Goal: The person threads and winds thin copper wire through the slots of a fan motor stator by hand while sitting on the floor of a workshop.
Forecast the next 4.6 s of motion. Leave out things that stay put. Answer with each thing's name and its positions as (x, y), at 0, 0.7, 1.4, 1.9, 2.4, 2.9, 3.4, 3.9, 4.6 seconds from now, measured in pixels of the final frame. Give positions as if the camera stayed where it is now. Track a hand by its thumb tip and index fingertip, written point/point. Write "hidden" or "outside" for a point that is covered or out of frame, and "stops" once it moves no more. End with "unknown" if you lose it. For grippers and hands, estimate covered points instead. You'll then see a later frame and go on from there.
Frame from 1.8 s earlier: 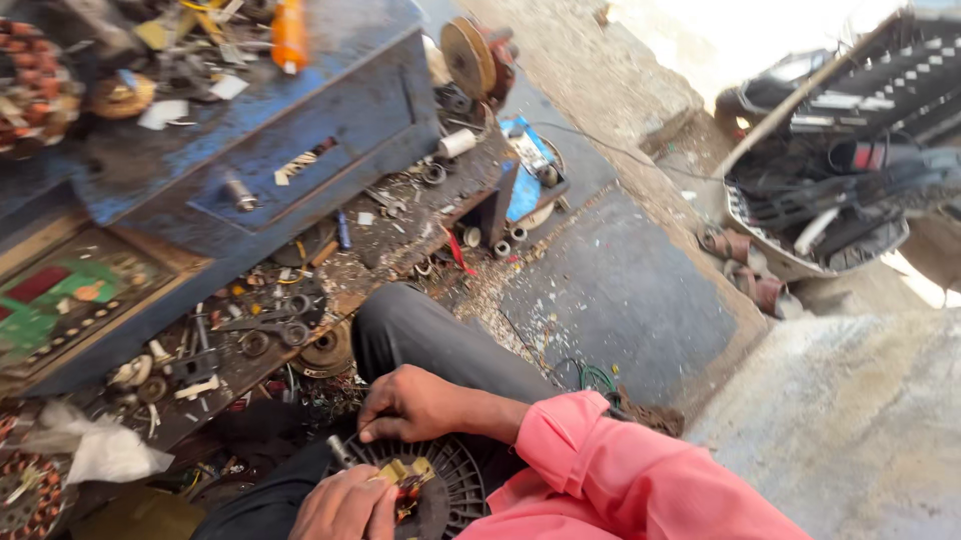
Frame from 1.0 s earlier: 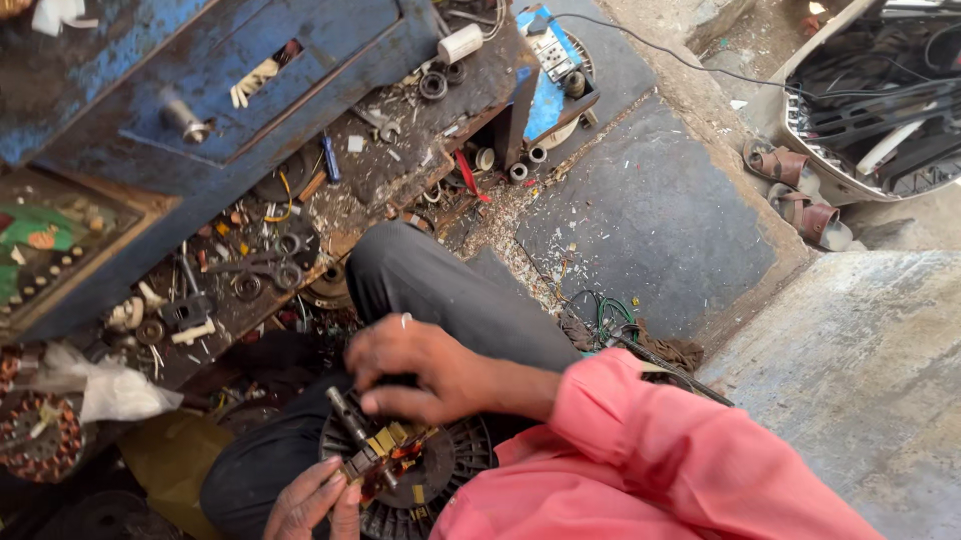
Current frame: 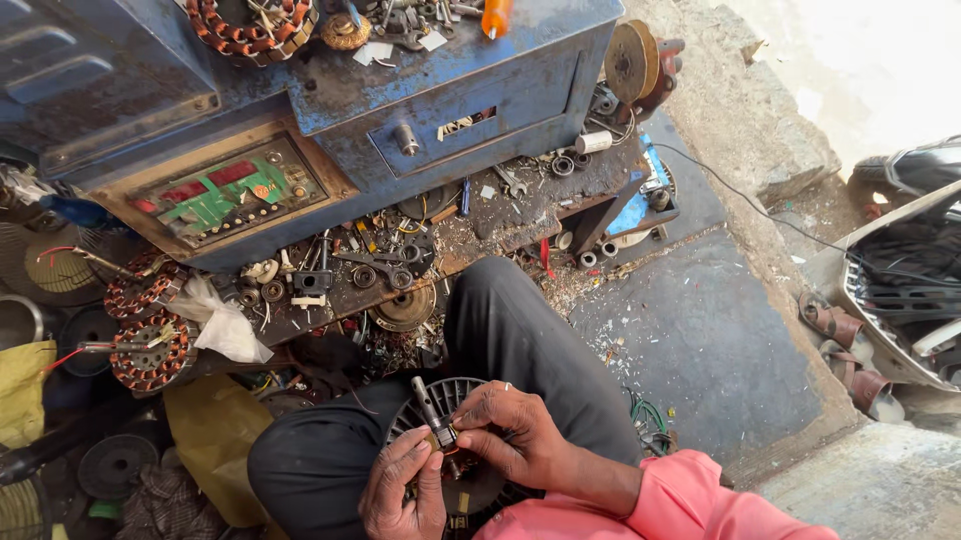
fan motor stator with steel shaft: (446, 440) (442, 443) (429, 460) (458, 444) (457, 445) (452, 461) (445, 456) (446, 454) (423, 459)
thin copper wire: hidden hidden hidden hidden (358, 399) (364, 407) (475, 427) (489, 412) (489, 400)
left hand: (438, 455)/(429, 445) (423, 463)/(417, 456) (403, 475)/(402, 462) (446, 463)/(434, 452) (450, 462)/(437, 447) (404, 487)/(389, 468) (424, 489)/(410, 474) (468, 482)/(461, 466) (448, 485)/(442, 470)
right hand: (464, 442)/(463, 429) (463, 446)/(464, 430) (445, 444)/(419, 426) (471, 433)/(469, 418) (470, 436)/(429, 433) (480, 435)/(428, 434) (481, 437)/(476, 422) (502, 418)/(494, 409) (506, 410)/(504, 402)

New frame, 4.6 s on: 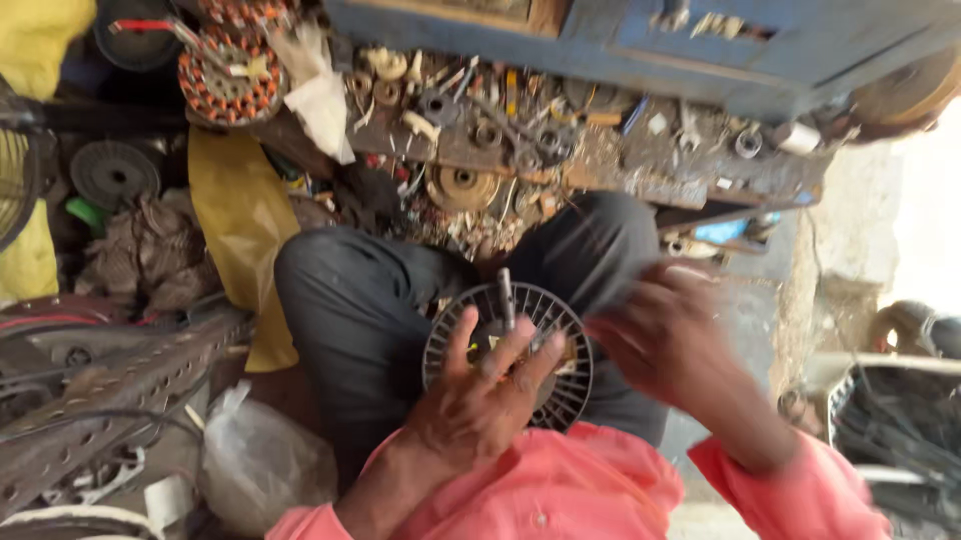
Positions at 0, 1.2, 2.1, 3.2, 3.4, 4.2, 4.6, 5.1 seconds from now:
thin copper wire: (586, 324) hidden (563, 296) (599, 326) (608, 332) (556, 247) (557, 258) (560, 272)
left hand: (536, 385)/(534, 368) (529, 367)/(533, 344) (533, 396)/(531, 374) (505, 320)/(508, 315) (535, 375)/(535, 357) (532, 369)/(526, 361) (527, 333)/(528, 325) (541, 401)/(532, 374)
right hand: (600, 341)/(601, 333) (598, 314)/(608, 316) (565, 299)/(562, 292) (571, 437)/(556, 416) (627, 354)/(623, 346) (559, 304)/(561, 294) (590, 437)/(567, 416) (574, 333)/(570, 329)

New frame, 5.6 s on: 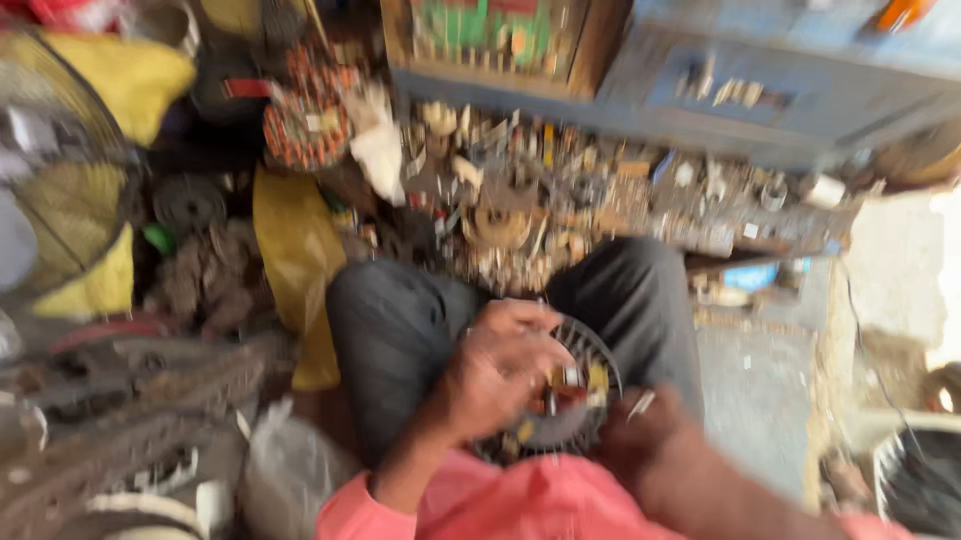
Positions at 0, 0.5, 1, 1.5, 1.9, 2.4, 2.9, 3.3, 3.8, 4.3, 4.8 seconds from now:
fan motor stator with steel shaft: (556, 384) (554, 397) (538, 401) (559, 392) (556, 385) (549, 403) (572, 390) (561, 375) (545, 375) (513, 364) (493, 399)
thin copper wire: (590, 332) (594, 347) (578, 328) (564, 310) (573, 320) (571, 309) (570, 300) (574, 295) (578, 289) hidden hidden
left hand: (553, 371)/(553, 360) (554, 438)/(563, 410) (554, 355)/(550, 353) (565, 346)/(555, 346) (558, 407)/(571, 396) (568, 351)/(567, 342) (564, 401)/(569, 390) (559, 362)/(559, 351) (538, 403)/(527, 370) (492, 302)/(475, 301) (479, 298)/(464, 299)
right hand: (614, 470)/(596, 463) (610, 395)/(604, 391) (580, 387)/(585, 375) (581, 316)/(577, 310) (626, 483)/(614, 457) (591, 384)/(587, 364) (572, 328)/(574, 321) (614, 446)/(611, 437) (576, 331)/(575, 326) (619, 324)/(627, 300) (606, 356)/(610, 338)

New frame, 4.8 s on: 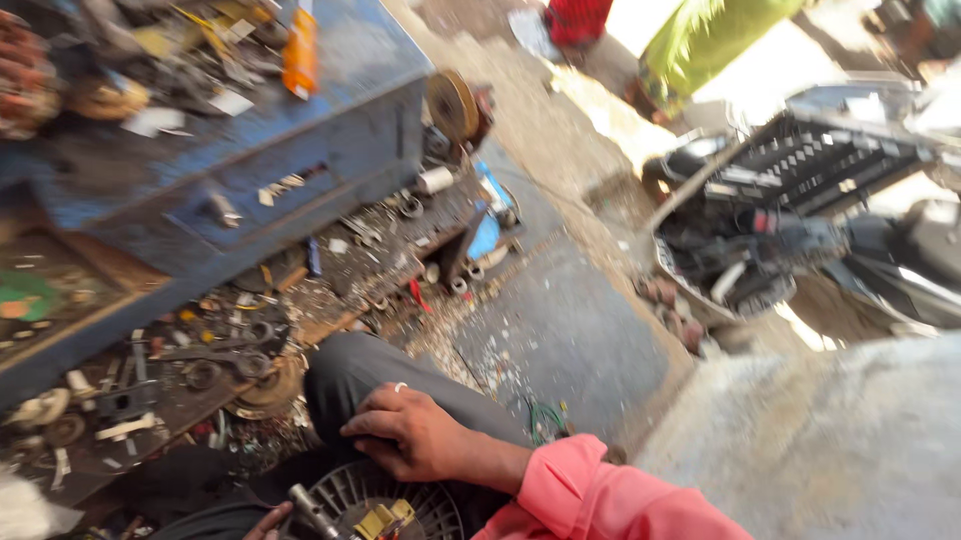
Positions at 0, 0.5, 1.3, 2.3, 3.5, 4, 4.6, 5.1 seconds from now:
fan motor stator with steel shaft: (368, 525) hidden hidden (346, 474) outside outside outside outside
thin copper wire: hidden hidden hidden hidden hidden hidden (289, 521) (332, 480)
left hand: (267, 464)/(259, 476) (285, 445)/(276, 452) (268, 417)/(259, 417) (274, 429)/(267, 428) outside outside outside outside
right hand: (362, 451)/(348, 437) (355, 457)/(343, 442) (369, 409)/(360, 399) (337, 404)/(327, 393) (367, 517)/(367, 508) (437, 536)/outside (297, 514)/(298, 512) (348, 494)/(344, 486)

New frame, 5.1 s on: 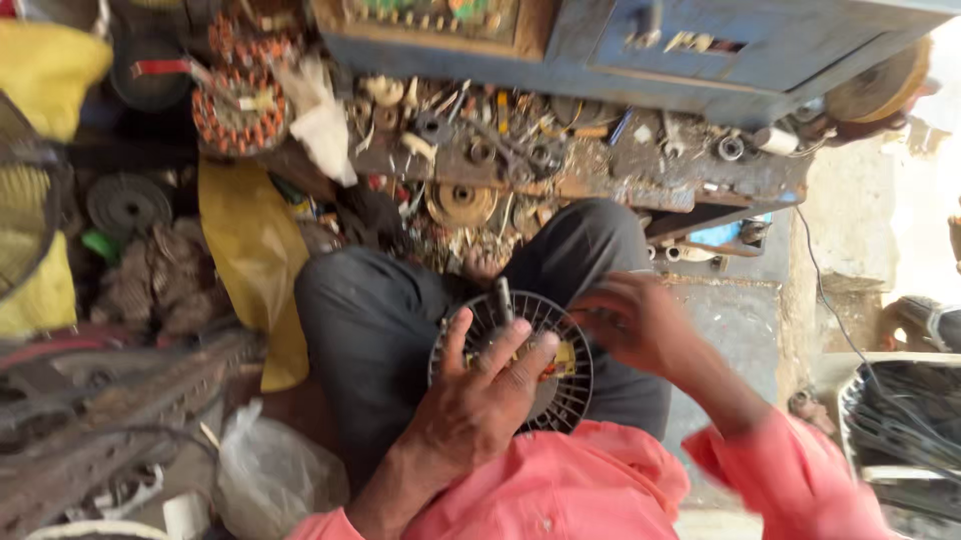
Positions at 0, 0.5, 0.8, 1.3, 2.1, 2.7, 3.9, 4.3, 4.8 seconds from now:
fan motor stator with steel shaft: (520, 360) (534, 370) (529, 383) (546, 351) (509, 376) (520, 354) (522, 367) (516, 369) (513, 385)
thin copper wire: (571, 312) (564, 287) (560, 272) (553, 246) hidden hidden (568, 335) hidden hidden
left hand: (532, 382)/(527, 372) (543, 385)/(550, 374) (552, 332)/(536, 327) (541, 363)/(541, 355) (519, 328)/(509, 319) (518, 280)/(515, 269) (535, 391)/(535, 371) (501, 346)/(507, 335) (530, 338)/(513, 328)
right hand: (575, 332)/(575, 324) (620, 385)/(618, 372) (551, 289)/(553, 280) (550, 301)/(552, 291) (553, 348)/(542, 333) (562, 347)/(567, 342) (581, 341)/(583, 333) (546, 429)/(539, 423) (554, 349)/(547, 340)

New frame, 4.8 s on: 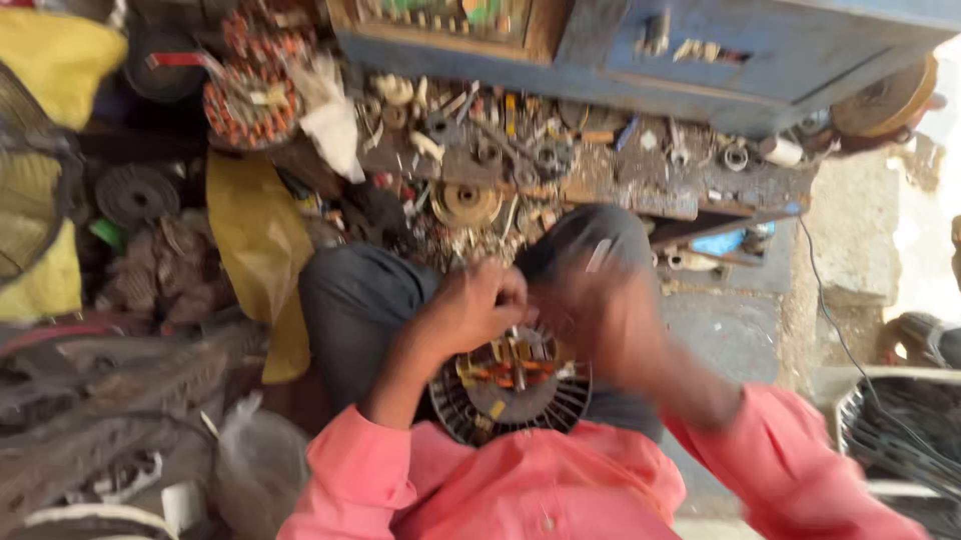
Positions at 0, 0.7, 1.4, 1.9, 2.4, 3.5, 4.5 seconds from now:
fan motor stator with steel shaft: (514, 360) (521, 347) (520, 331) (520, 336) (510, 333) (514, 359) (513, 338)
thin copper wire: hidden hidden hidden (537, 256) (514, 249) (580, 251) (571, 294)
left hand: (533, 314)/(516, 303) (519, 315)/(516, 305) (537, 364)/(531, 352) (517, 318)/(528, 322) (507, 294)/(511, 290) (537, 364)/(524, 350) (534, 368)/(532, 346)
right hand: (556, 326)/(549, 316) (575, 390)/(579, 386) (620, 341)/(604, 332) (582, 411)/(573, 399) (547, 374)/(545, 371) (592, 298)/(592, 296) (585, 310)/(582, 300)

